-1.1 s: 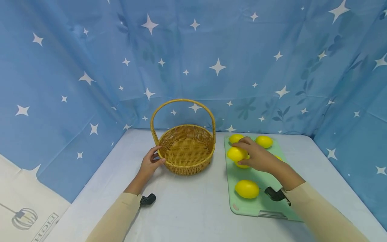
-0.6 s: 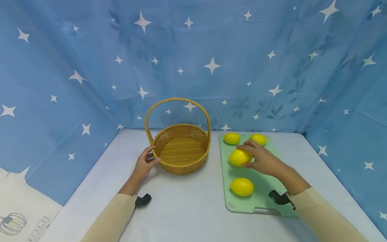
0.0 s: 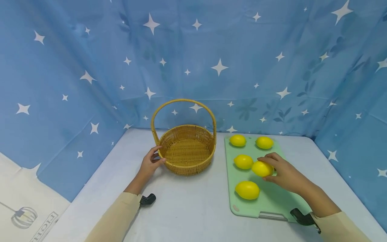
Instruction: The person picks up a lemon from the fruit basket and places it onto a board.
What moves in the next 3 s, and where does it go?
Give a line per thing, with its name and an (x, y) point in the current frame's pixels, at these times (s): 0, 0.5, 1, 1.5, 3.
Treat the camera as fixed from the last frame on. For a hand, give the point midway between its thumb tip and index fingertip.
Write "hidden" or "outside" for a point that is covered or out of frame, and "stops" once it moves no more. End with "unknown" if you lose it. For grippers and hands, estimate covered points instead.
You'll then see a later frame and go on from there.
yellow lemon: (262, 169) (272, 176) (279, 183) (284, 190) (286, 194)
right hand: (264, 170) (273, 177) (280, 185) (285, 192) (285, 196)

